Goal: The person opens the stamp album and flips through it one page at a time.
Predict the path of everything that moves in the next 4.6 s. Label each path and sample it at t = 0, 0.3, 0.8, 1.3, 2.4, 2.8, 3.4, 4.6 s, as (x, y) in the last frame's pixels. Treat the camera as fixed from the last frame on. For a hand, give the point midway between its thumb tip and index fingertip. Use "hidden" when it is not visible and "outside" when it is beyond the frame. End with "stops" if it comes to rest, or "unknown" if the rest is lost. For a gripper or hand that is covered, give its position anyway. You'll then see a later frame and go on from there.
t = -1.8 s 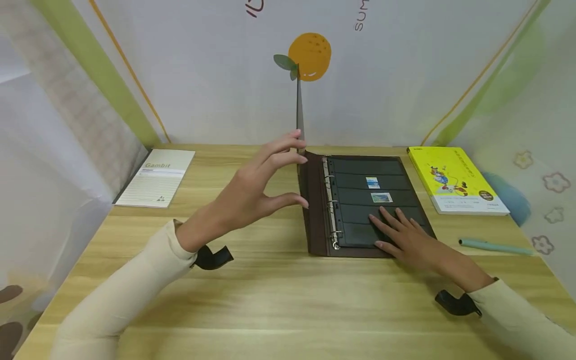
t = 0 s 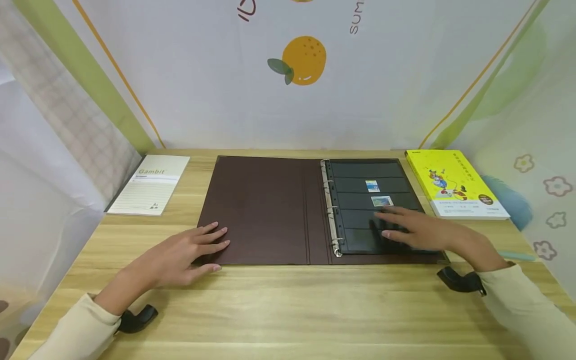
black page with two blue landscape stamps: (376, 205) (376, 205) (376, 205) (378, 206) (377, 194) (376, 187) (355, 178) (330, 172)
left hand: (223, 256) (223, 254) (279, 251) (288, 259) stops
right hand: (380, 222) (396, 178) (397, 170) (398, 168) unknown

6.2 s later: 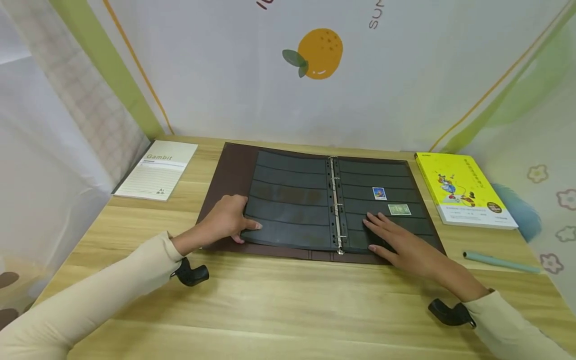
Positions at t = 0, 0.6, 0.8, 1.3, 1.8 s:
left hand: (253, 218) (263, 217) (295, 215) (307, 233) (305, 234)
right hand: (367, 235) (369, 231) (383, 197) (396, 173) (396, 170)

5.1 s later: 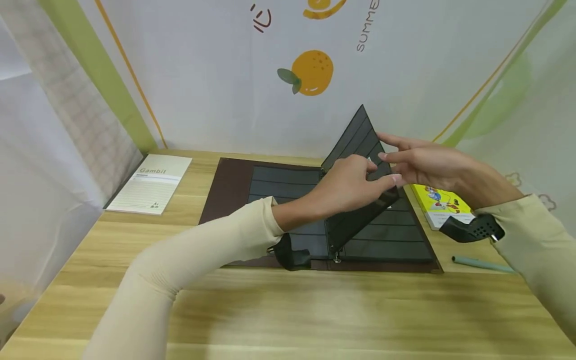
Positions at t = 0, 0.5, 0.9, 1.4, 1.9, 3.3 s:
black page with blue and green stamps: (359, 180) (344, 174) (316, 182) (300, 198) stops
black page with two wide white-bordered stamps: (387, 232) (387, 232) (387, 232) (387, 232) (387, 232) (382, 212)
left hand: (388, 182) (368, 174) (303, 167) (253, 197) (247, 220) (294, 247)
right hand: (379, 143) (362, 144) (371, 182) (368, 229) (370, 240) (388, 176)

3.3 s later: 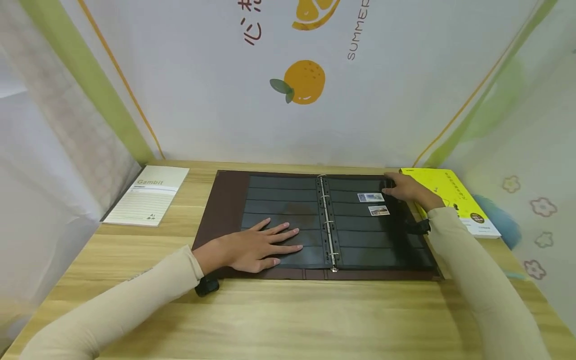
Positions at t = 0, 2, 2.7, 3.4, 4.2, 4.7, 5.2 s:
black page with two wide white-bordered stamps: (375, 220) hidden (363, 190) (353, 189) (297, 200) (281, 219) (284, 219)
left hand: (289, 255) (291, 255) (291, 255) (390, 183) (272, 187) (241, 228) (243, 239)

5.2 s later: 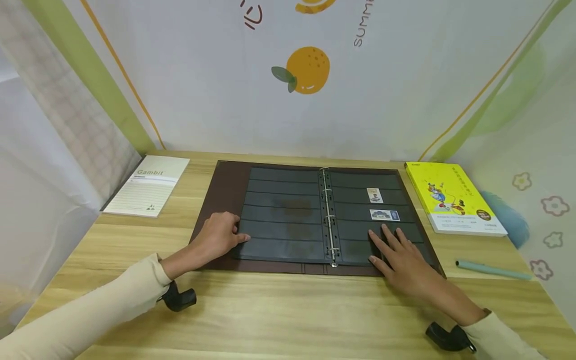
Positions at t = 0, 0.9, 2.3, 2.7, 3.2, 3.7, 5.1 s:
black page with cream and blue-white stamps: (376, 215) (377, 216) hidden hidden hidden (374, 185) hidden
left hand: (243, 233) (294, 253) unknown
right hand: (370, 246) (395, 175) unknown

